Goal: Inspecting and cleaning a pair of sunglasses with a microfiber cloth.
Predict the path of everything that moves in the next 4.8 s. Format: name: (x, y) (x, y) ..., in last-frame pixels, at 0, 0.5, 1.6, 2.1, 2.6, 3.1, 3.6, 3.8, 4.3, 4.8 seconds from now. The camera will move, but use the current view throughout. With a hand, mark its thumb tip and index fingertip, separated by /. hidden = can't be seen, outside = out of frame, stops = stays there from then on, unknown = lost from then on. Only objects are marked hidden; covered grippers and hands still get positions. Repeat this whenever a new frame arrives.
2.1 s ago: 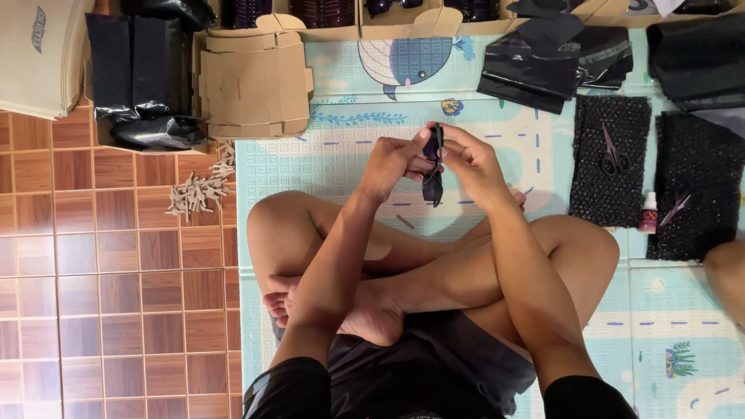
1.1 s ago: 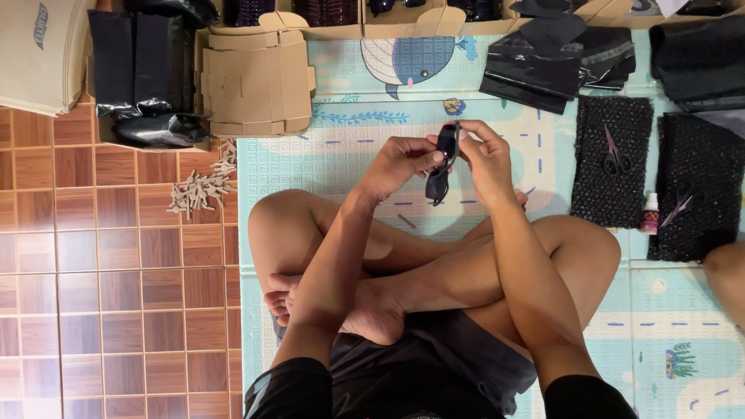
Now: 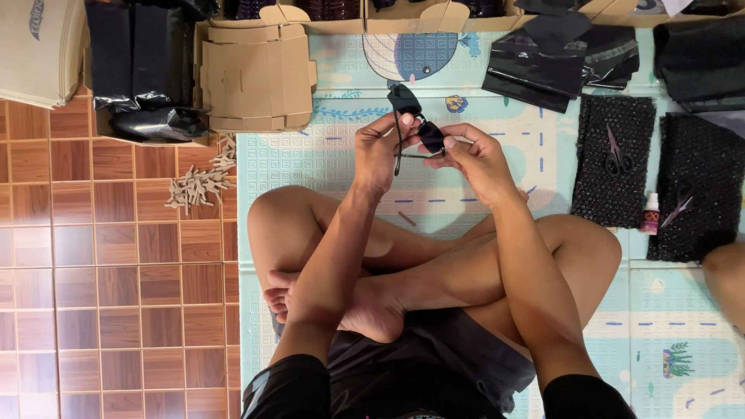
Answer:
black sunglasses: (419, 120) (433, 121) (456, 135) (454, 138) (450, 134) (441, 132) (426, 117) (425, 115) (420, 124) (435, 131)
left hand: (409, 117)/(413, 118) (427, 122)/(425, 126) (445, 141)/(445, 166) (436, 143)/(413, 163) (431, 146)/(411, 162) (417, 123)/(421, 140) (425, 136)/(430, 127) (420, 137)/(428, 121) (426, 137)/(433, 127) (441, 137)/(443, 133)
right hand: (449, 141)/(440, 132) (449, 136)/(467, 115) (460, 131)/(499, 95) (468, 131)/(498, 98) (452, 137)/(492, 97) (481, 124)/(491, 116) (435, 149)/(431, 147) (433, 152)/(435, 138) (451, 143)/(446, 134) (459, 138)/(456, 133)

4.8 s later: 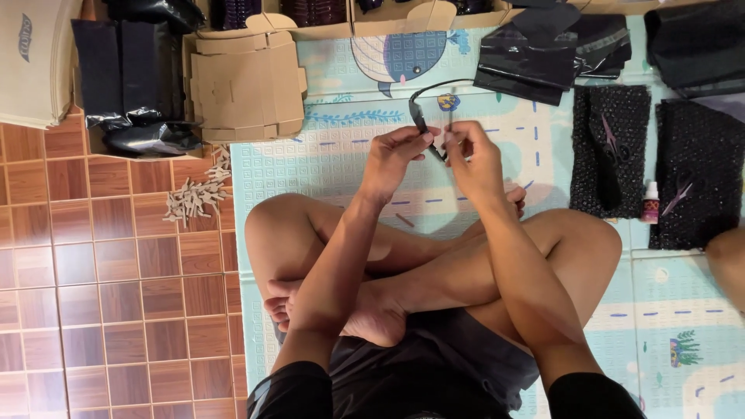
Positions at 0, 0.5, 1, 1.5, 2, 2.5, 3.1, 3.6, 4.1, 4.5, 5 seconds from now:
black sunglasses: (426, 132) (455, 165) (423, 168) (401, 149) (397, 148) (395, 146) (415, 158) (406, 159) (403, 161) (422, 163) (403, 165)
left hand: (432, 137)/(434, 134) (423, 147)/(438, 146) (428, 138)/(434, 134) (392, 122)/(398, 117) (397, 117)/(399, 120) (400, 123)/(401, 117) (428, 135)/(435, 120) (423, 134)/(433, 127) (419, 137)/(429, 128) (432, 133)/(442, 119) (420, 137)/(430, 133)
right hand: (451, 138)/(447, 133) (467, 127)/(469, 126) (455, 134)/(442, 144) (457, 141)/(444, 145) (466, 136)/(450, 145) (445, 138)/(445, 120) (445, 141)/(442, 132) (447, 142)/(438, 134) (442, 147)/(436, 138) (443, 147)/(442, 144) (439, 154)/(435, 147)

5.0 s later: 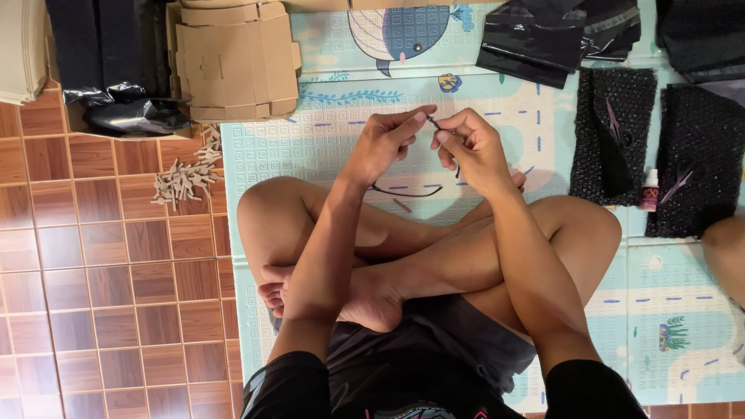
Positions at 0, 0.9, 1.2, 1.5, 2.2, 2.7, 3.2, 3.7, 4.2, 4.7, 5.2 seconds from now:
black sunglasses: (402, 145) (409, 144) (414, 135) (409, 128) (397, 104) (406, 116) (401, 113) (405, 106) (395, 96) (403, 99) (410, 84)
left hand: (421, 116)/(431, 111) (430, 123)/(426, 107) (424, 140)/(427, 100) (409, 127)/(416, 96) (391, 96)/(402, 89) (407, 105)/(407, 105) (414, 109)/(406, 108) (414, 105)/(402, 88) (407, 103)/(397, 78) (409, 103)/(385, 70) (426, 104)/(403, 82)
right hand: (440, 134)/(436, 127) (461, 126)/(455, 119) (470, 116)/(462, 112) (499, 92)/(468, 86) (455, 123)/(450, 110) (438, 128)/(440, 116) (441, 124)/(445, 118) (438, 132)/(443, 125) (440, 128)/(447, 119) (457, 115)/(447, 111) (456, 109)/(468, 89)

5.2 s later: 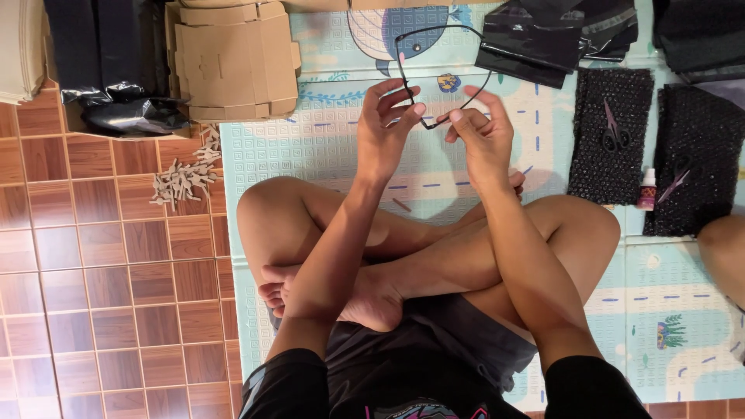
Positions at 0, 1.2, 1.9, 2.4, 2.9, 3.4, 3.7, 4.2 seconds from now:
black sunglasses: (407, 86) (436, 116) (396, 97) (421, 115) (440, 122) (400, 101) (436, 121) (401, 99)
left hand: (423, 106)/(401, 84) (427, 125)/(438, 110) (395, 93)/(401, 103) (420, 111)/(424, 119) (441, 122)/(442, 126) (396, 94)/(404, 104) (437, 118)/(438, 125) (398, 92)/(405, 104)
right hand: (453, 111)/(465, 91) (448, 116)/(440, 130) (463, 104)/(457, 119) (457, 111)/(451, 124) (454, 112)/(452, 128) (469, 103)/(467, 126) (452, 110)/(451, 133) (466, 103)/(457, 122)

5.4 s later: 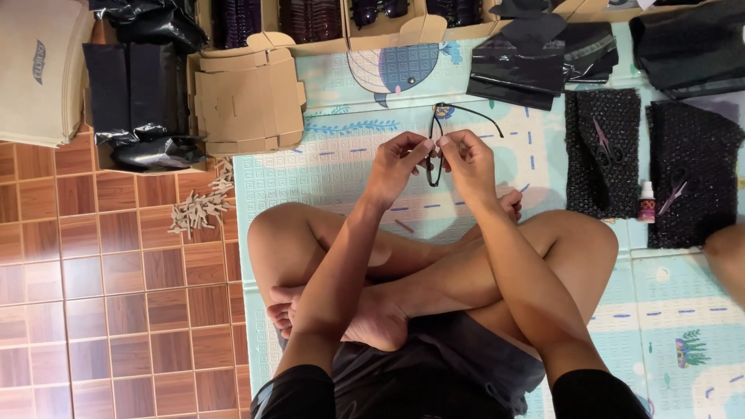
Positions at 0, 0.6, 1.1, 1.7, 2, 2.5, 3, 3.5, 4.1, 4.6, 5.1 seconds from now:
black sunglasses: (431, 143) (422, 133) (391, 117) (415, 134) (391, 120) (406, 126) (426, 137) (382, 115) (430, 135) (392, 120) (417, 126)
left hand: (431, 144)/(432, 149) (420, 131)/(425, 139) (384, 115)/(395, 124) (415, 132)/(418, 139) (384, 117)/(395, 124) (403, 123)/(409, 129) (423, 134)/(428, 141) (378, 114)/(388, 119) (429, 136)/(432, 140) (390, 120)/(397, 124) (403, 123)/(415, 129)
right hand: (443, 139)/(440, 146) (450, 131)/(448, 139) (457, 131)/(449, 135) (447, 137)/(438, 141) (454, 129)/(443, 135) (460, 127)/(450, 133) (456, 130)/(446, 137) (459, 125)/(449, 130) (452, 128)/(444, 136) (466, 118)/(452, 125) (469, 121)/(450, 135)

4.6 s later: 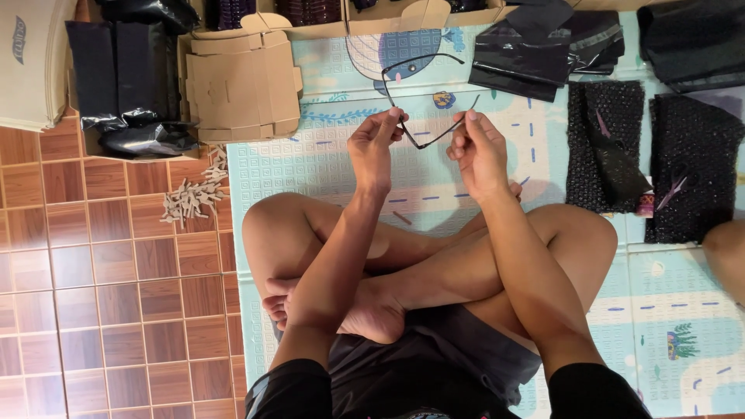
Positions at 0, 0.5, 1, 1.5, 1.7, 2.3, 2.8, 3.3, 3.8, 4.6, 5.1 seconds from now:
black sunglasses: (396, 112) (421, 118) (420, 139) (439, 149) (442, 146) (443, 147) (443, 153) (432, 145) (439, 147) (423, 135) (423, 135)
left hand: (394, 111)/(401, 116) (407, 115)/(419, 122) (385, 106)/(401, 111) (424, 142)/(432, 148) (412, 130)/(421, 135) (429, 136)/(433, 148) (421, 132)/(429, 148) (386, 114)/(400, 130) (414, 129)/(420, 140) (415, 128)/(415, 136) (378, 106)/(389, 115)
right hand: (472, 111)/(457, 118) (475, 114)/(455, 129) (463, 118)/(450, 137) (474, 113)/(465, 128) (477, 111)/(468, 122) (472, 115)/(463, 129) (472, 113)/(465, 124) (467, 114)/(460, 127) (469, 114)/(463, 124) (460, 119)/(458, 123) (468, 116)/(464, 121)

